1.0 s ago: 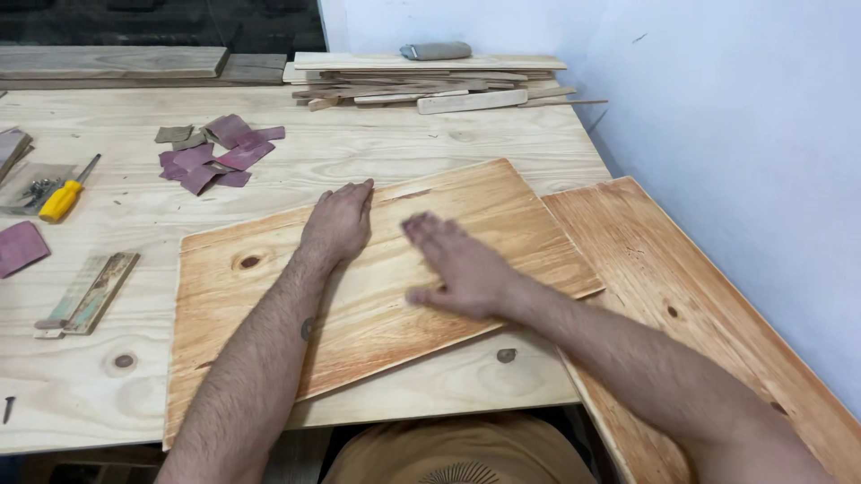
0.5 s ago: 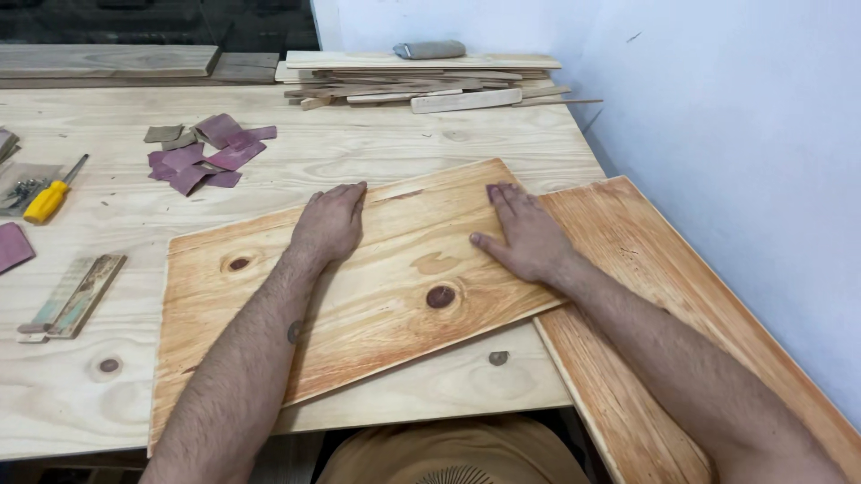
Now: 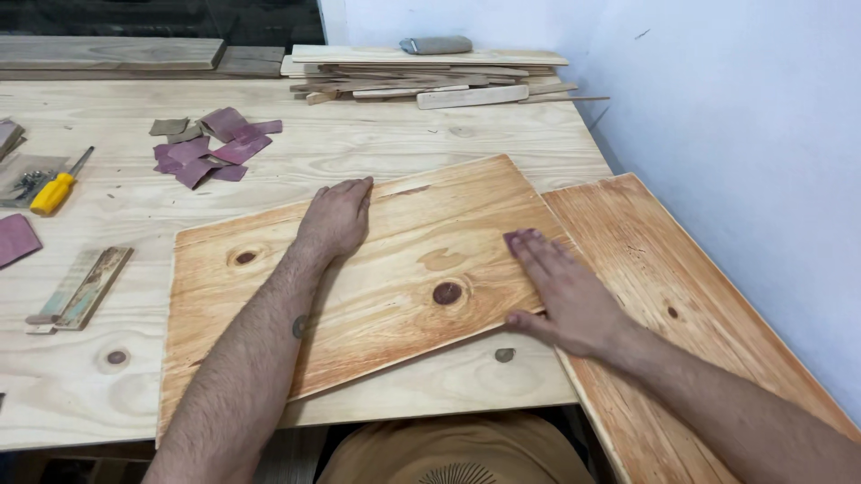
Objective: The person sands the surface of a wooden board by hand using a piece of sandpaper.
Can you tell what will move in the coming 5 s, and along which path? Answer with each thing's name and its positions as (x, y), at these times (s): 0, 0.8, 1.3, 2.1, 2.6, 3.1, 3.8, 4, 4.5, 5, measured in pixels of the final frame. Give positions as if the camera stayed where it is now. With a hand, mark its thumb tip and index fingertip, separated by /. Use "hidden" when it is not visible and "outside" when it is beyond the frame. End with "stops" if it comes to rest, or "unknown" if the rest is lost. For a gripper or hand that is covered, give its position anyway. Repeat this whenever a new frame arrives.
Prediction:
small purple sandpaper piece: (517, 241) (533, 229) (475, 280) (500, 264) (488, 280) (465, 311) (498, 247) (466, 283) (497, 251) (485, 253)
right hand: (501, 335)/(507, 252) (515, 303)/(523, 237) (479, 379)/(471, 284) (479, 359)/(499, 265) (480, 370)/(487, 276) (468, 423)/(469, 311) (482, 345)/(487, 261) (468, 383)/(467, 288) (485, 334)/(492, 256) (479, 345)/(480, 267)

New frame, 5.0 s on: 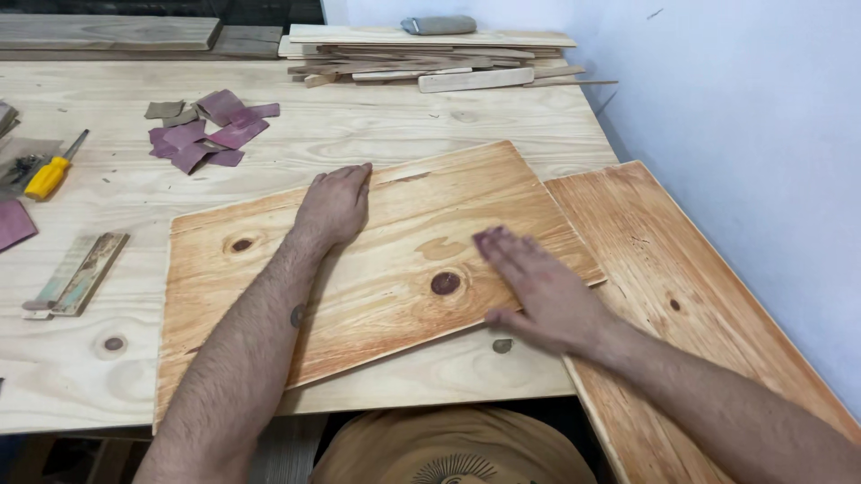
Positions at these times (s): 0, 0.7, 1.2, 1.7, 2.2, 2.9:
small purple sandpaper piece: (487, 239) (461, 232) (456, 156) (468, 206) (391, 279) (362, 227)
left hand: (365, 184)/(372, 167) (365, 184)/(371, 167) (362, 184)/(369, 164) (364, 185)/(372, 167) (363, 185)/(371, 166) (344, 184)/(354, 167)
right hand: (480, 332)/(482, 253) (439, 321)/(455, 242) (412, 201)/(444, 159) (454, 273)/(456, 213) (393, 387)/(395, 280) (367, 302)/(357, 236)

